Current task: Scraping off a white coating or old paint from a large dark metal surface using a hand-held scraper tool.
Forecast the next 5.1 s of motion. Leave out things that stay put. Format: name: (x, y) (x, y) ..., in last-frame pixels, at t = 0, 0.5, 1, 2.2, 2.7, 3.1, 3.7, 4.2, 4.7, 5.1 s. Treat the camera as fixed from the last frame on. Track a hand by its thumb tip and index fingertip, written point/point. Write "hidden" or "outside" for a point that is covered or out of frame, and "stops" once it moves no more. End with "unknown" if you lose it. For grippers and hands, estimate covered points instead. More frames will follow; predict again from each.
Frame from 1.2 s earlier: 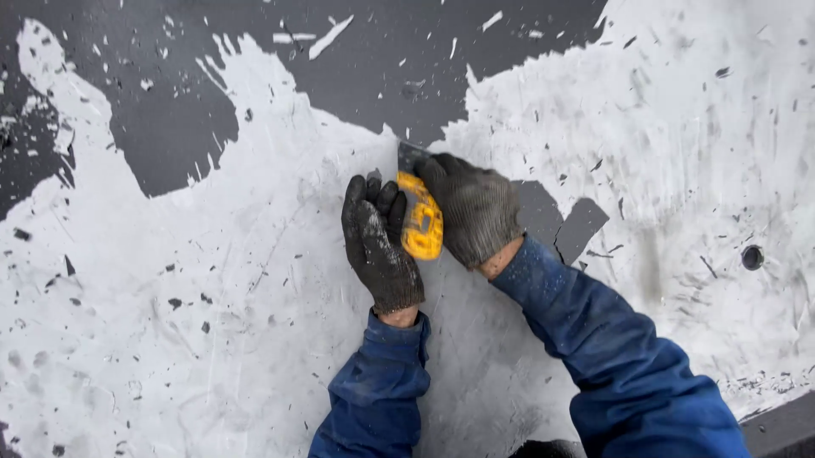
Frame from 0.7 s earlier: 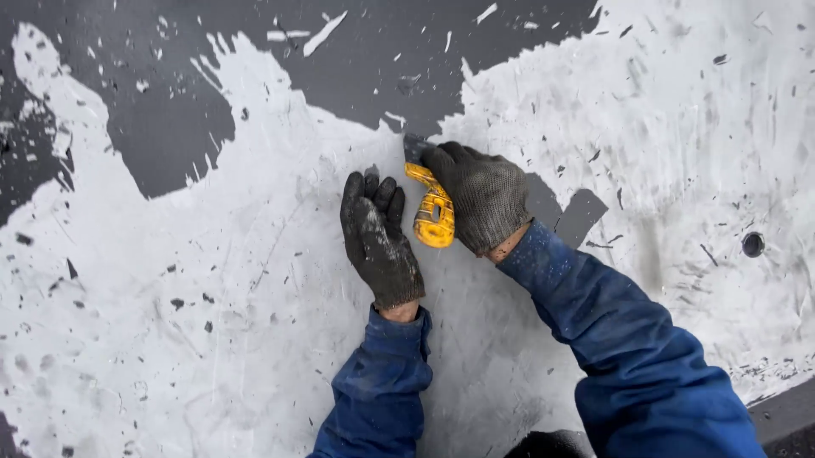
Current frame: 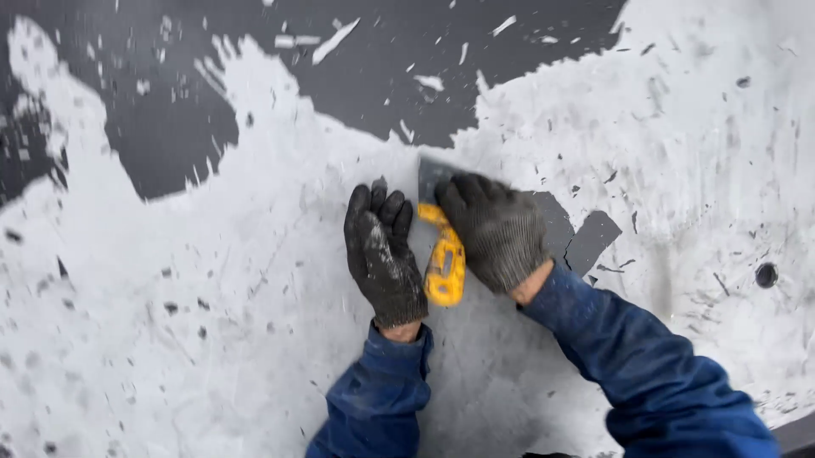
metal scraper with yellow handle: (443, 229) (424, 225) (424, 233) (391, 195) (391, 222) (398, 183) (407, 162) (445, 164) (468, 222) (492, 144)
left hand: (370, 222)/(359, 192) (365, 220)/(360, 188) (365, 220)/(360, 192) (333, 234)/(321, 207) (335, 242)/(319, 213) (333, 224)/(322, 192) (334, 232)/(323, 202) (335, 229)/(320, 201) (331, 222)/(319, 193) (337, 235)/(328, 205)
right hand: (457, 211)/(444, 179) (434, 208)/(427, 172) (429, 211)/(431, 183) (395, 191)/(390, 153) (400, 198)/(390, 156) (408, 184)/(405, 150) (425, 172)/(408, 123) (471, 167)/(464, 129) (472, 213)/(470, 177) (498, 122)/(496, 144)

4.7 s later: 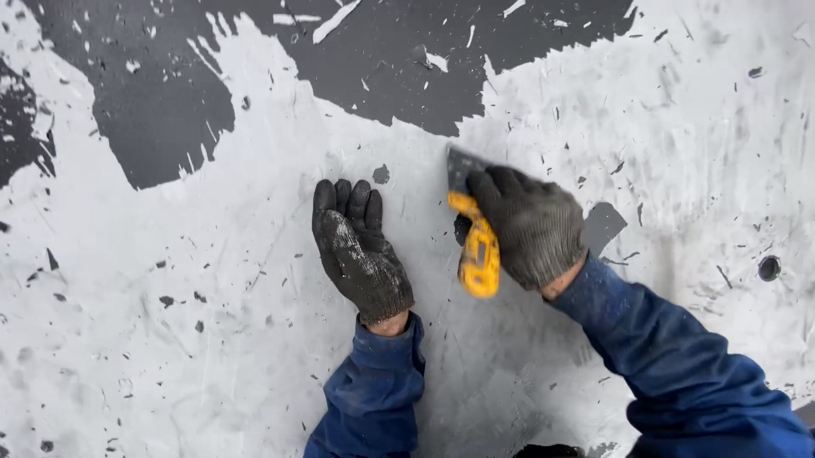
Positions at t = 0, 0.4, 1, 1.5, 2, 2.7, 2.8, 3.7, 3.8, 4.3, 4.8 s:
metal scraper with yellow handle: (475, 216) (500, 136) (492, 184) (482, 173) (485, 202) (486, 223) (480, 208) (483, 362) (507, 330) (475, 363) (445, 323)
left hand: (336, 216)/(323, 186) (342, 228)/(332, 198) (339, 229)/(330, 199) (342, 222)/(331, 192) (345, 216)/(333, 185) (340, 221)/(327, 189) (340, 219)/(329, 189) (345, 220)/(336, 185) (342, 217)/(336, 187) (376, 214)/(360, 185) (436, 292)/(444, 256)
right hand: (479, 207)/(478, 170) (507, 114)/(504, 137) (492, 191)/(499, 150) (491, 166)/(488, 133) (495, 183)/(486, 162) (480, 223)/(482, 185) (475, 207)/(483, 170) (477, 338)/(468, 303) (503, 292)/(494, 274) (485, 338)/(485, 317) (462, 309)/(469, 285)

